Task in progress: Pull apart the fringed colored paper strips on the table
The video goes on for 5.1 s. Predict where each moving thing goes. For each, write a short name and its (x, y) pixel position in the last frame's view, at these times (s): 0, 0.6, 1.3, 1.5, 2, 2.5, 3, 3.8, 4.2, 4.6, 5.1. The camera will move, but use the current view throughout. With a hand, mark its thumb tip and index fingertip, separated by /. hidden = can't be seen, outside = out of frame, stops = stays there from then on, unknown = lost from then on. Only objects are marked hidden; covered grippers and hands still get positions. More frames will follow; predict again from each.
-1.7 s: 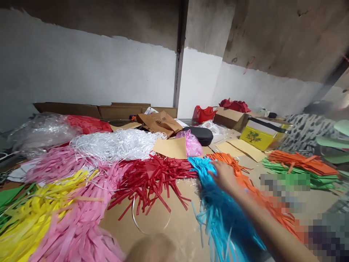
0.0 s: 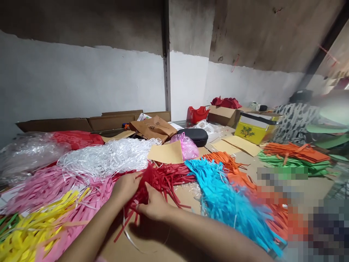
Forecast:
red fringed paper sheet: (143, 191) (166, 247) (160, 254) (159, 253) (160, 253) (162, 249) (160, 247) (161, 243) (160, 241) (160, 245) outside
right hand: (129, 210)/(131, 196) (196, 207)/(196, 194) (176, 251)/(174, 254) (173, 235)/(173, 238) (174, 233)/(174, 235) (173, 235)/(171, 233) (179, 253)/(170, 244) (171, 229)/(175, 230) (170, 238)/(168, 235) (174, 241)/(169, 242) (177, 261)/outside

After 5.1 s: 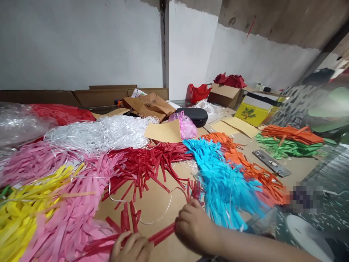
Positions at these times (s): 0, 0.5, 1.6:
right hand: (174, 224)/(176, 228) (179, 221)/(181, 221) (175, 222)/(175, 220)

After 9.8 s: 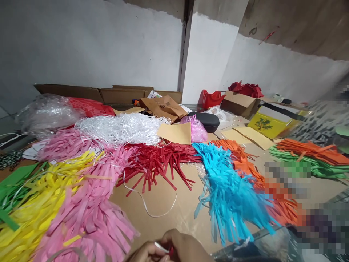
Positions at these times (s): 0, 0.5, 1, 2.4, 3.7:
pink fringed paper sheet: hidden hidden (90, 224) (97, 212) (94, 209)

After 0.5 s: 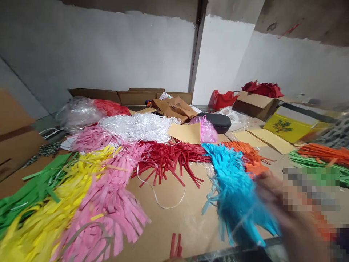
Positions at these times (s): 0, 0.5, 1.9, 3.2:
pink fringed paper sheet: hidden (110, 206) (116, 197) (113, 194)

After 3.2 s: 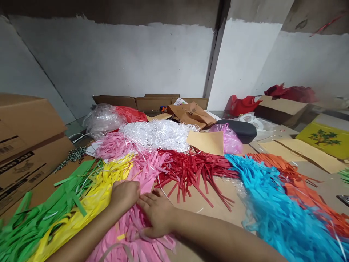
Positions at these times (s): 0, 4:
pink fringed paper sheet: (137, 207) (206, 230)
left hand: (141, 186)/(136, 188) (190, 236)/(190, 246)
right hand: (137, 238)/(136, 202) (217, 232)/(217, 240)

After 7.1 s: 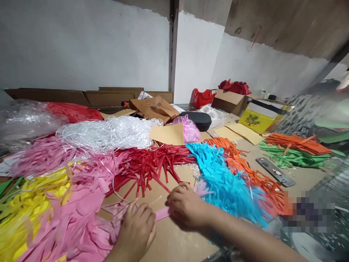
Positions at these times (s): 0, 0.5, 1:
right hand: (171, 212)/(169, 210) (165, 213)/(165, 209) (158, 213)/(163, 211)

